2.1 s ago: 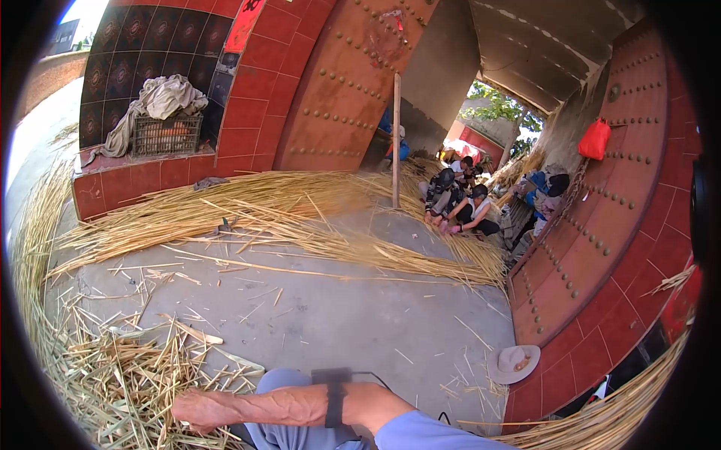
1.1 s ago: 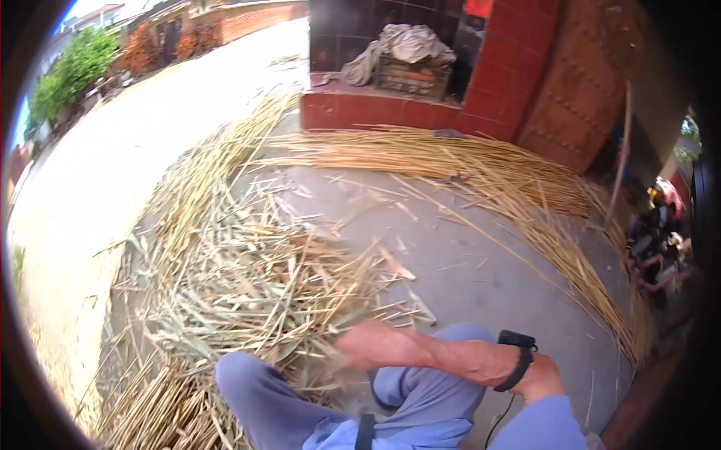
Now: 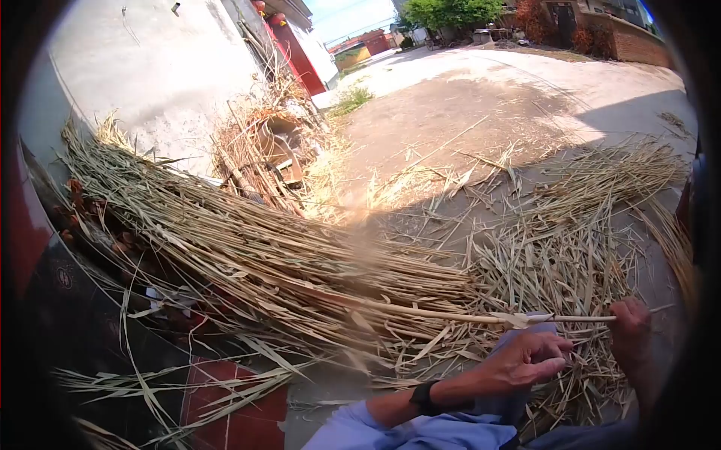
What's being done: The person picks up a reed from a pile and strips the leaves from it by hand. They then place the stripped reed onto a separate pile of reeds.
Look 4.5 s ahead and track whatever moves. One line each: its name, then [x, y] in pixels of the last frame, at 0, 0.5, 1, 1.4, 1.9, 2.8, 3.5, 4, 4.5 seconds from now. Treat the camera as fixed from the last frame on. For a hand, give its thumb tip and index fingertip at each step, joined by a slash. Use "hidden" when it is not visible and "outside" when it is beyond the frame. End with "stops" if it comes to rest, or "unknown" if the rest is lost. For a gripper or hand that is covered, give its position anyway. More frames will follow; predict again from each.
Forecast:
long dry reed stalk: [377, 307] [389, 225] [642, 275] [625, 306] [616, 290] [600, 279] [597, 276] [611, 300] [600, 300]
left hand: [557, 358]/[561, 346] [605, 333]/[616, 326] [643, 318]/[642, 305] [631, 321]/[629, 330] [614, 302]/[618, 301] [617, 304]/[614, 309] [611, 297]/[608, 302] [610, 292]/[606, 298] [617, 324]/[617, 325]

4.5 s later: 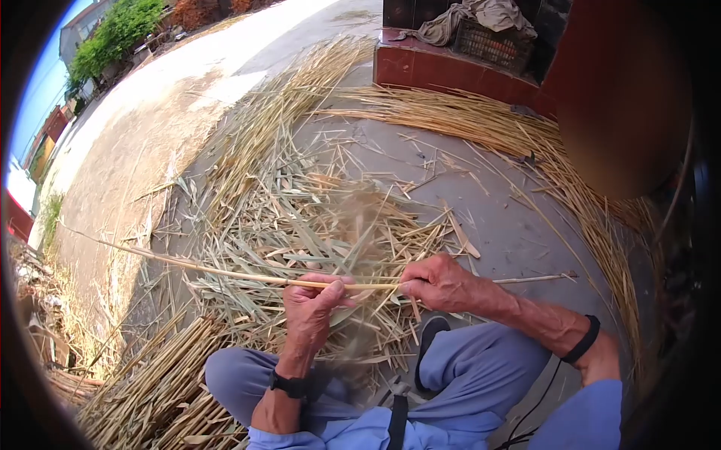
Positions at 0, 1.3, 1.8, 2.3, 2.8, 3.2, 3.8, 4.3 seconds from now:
long dry reed stalk: [287, 282] [263, 277] [305, 277] [275, 288] [277, 284] [303, 278] [300, 286] [287, 288]
left hand: [340, 282]/[342, 279] [311, 272]/[314, 273] [305, 268]/[308, 269] [350, 286]/[352, 283] [308, 274]/[314, 272] [335, 285]/[340, 294] [346, 297]/[347, 297] [349, 301]/[350, 304]
right hand: [406, 287]/[406, 289] [417, 368]/[422, 346] [447, 419]/[455, 402] [400, 299]/[395, 286] [411, 308]/[415, 300] [379, 295]/[380, 296] [393, 315]/[388, 314] [383, 317]/[381, 322]

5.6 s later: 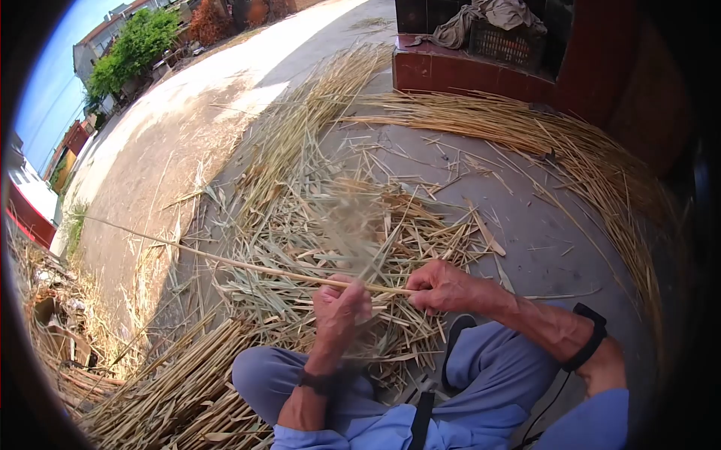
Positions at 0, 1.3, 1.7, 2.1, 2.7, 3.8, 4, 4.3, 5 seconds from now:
long dry reed stalk: [321, 281] [337, 280] [343, 281] [345, 278] [337, 285] [332, 279] [352, 279] [357, 273] [353, 272]
left hand: [357, 280]/[358, 287] [373, 288]/[372, 291] [367, 280]/[369, 286] [371, 278]/[373, 282] [384, 286]/[383, 296] [338, 273]/[342, 277] [387, 278]/[390, 282] [385, 274]/[390, 280] [394, 275]/[393, 282]
right hand: [412, 300]/[416, 305] [427, 255]/[431, 265] [407, 296]/[411, 309] [416, 272]/[421, 289] [409, 293]/[413, 290] [465, 290]/[465, 287] [454, 296]/[454, 290] [442, 293]/[440, 290] [429, 267]/[428, 274]

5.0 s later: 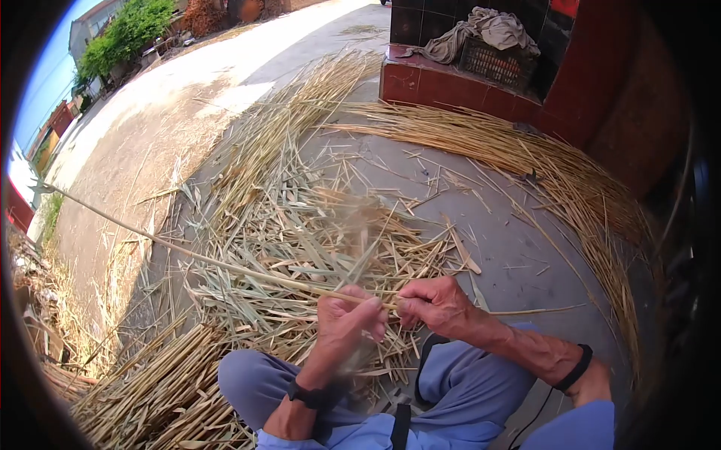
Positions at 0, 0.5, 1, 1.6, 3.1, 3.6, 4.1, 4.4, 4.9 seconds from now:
long dry reed stalk: [332, 294] [324, 297] [338, 298] [340, 300] [332, 305] [344, 302] [338, 305] [335, 299] [353, 304]
left hand: [375, 299]/[373, 305] [328, 290]/[331, 297] [357, 300]/[361, 303] [366, 301]/[369, 303] [360, 301]/[365, 306] [361, 300]/[363, 308] [373, 305]/[374, 311] [327, 290]/[331, 295] [364, 304]/[366, 308]
right hand: [410, 292]/[408, 299] [415, 308]/[412, 296] [400, 311]/[403, 316] [403, 305]/[405, 316] [409, 316]/[410, 315] [395, 317]/[394, 318] [395, 313]/[394, 311] [407, 316]/[402, 308] [397, 320]/[400, 316]

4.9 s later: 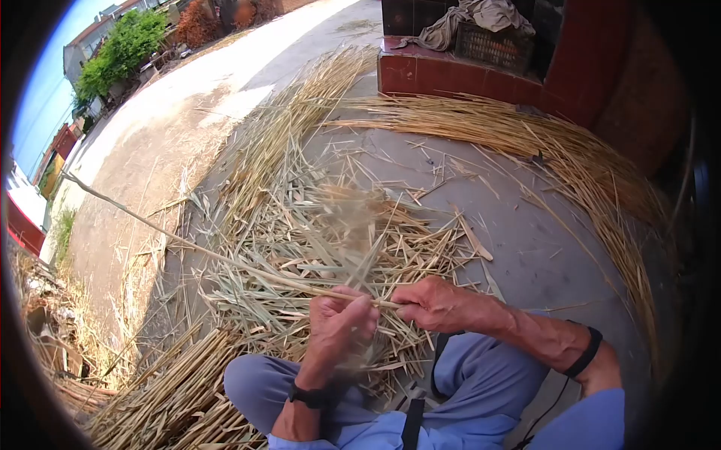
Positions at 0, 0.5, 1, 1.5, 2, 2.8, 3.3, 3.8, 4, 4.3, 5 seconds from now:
long dry reed stalk: [355, 298] [354, 297] [394, 282] [359, 295] [368, 291] [380, 300] stops
left hand: [366, 297]/[369, 301] [356, 291]/[360, 296] [321, 281]/[325, 286] [369, 289]/[375, 290] [326, 283]/[332, 290] [336, 292]/[341, 292] [354, 296]/[353, 303] [354, 294]/[354, 304] [356, 294]/[357, 304] [356, 297]/[354, 302] [335, 292]/[334, 299]
right hand: [401, 313]/[404, 308] [433, 237]/[431, 251] [530, 163]/[525, 177] [408, 300]/[405, 293] [391, 293]/[398, 290] [400, 309]/[398, 305] [385, 314]/[393, 310] [385, 313]/[387, 310] [390, 310]/[390, 308] [390, 311]/[391, 308] [450, 214]/[446, 226]

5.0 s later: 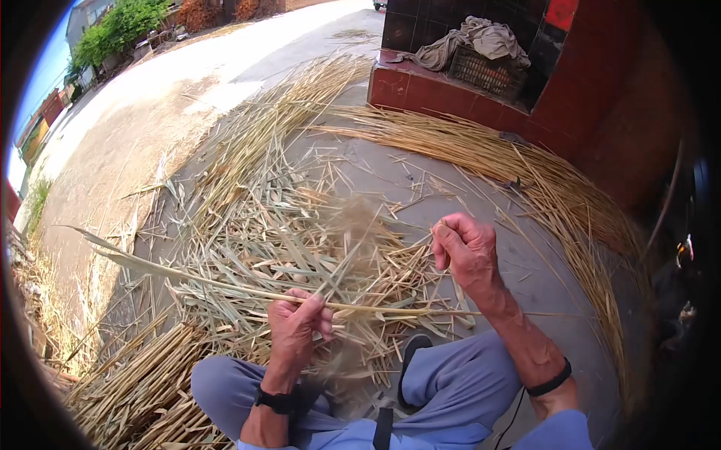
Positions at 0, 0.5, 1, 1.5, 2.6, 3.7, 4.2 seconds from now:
long dry reed stalk: [366, 309] [423, 306] [441, 304] [389, 298] [502, 288] [437, 285] [426, 300]
left hand: [317, 295]/[315, 303] [290, 287]/[295, 280] [324, 275]/[322, 279] [316, 273]/[320, 282] [218, 268]/[226, 274] [357, 277]/[360, 277] [371, 286]/[369, 291]
right hand: [439, 228]/[434, 239] [416, 279]/[423, 271] [414, 300]/[418, 299] [402, 307]/[404, 304] [441, 299]/[455, 293] [432, 288]/[432, 287] [396, 301]/[391, 293]

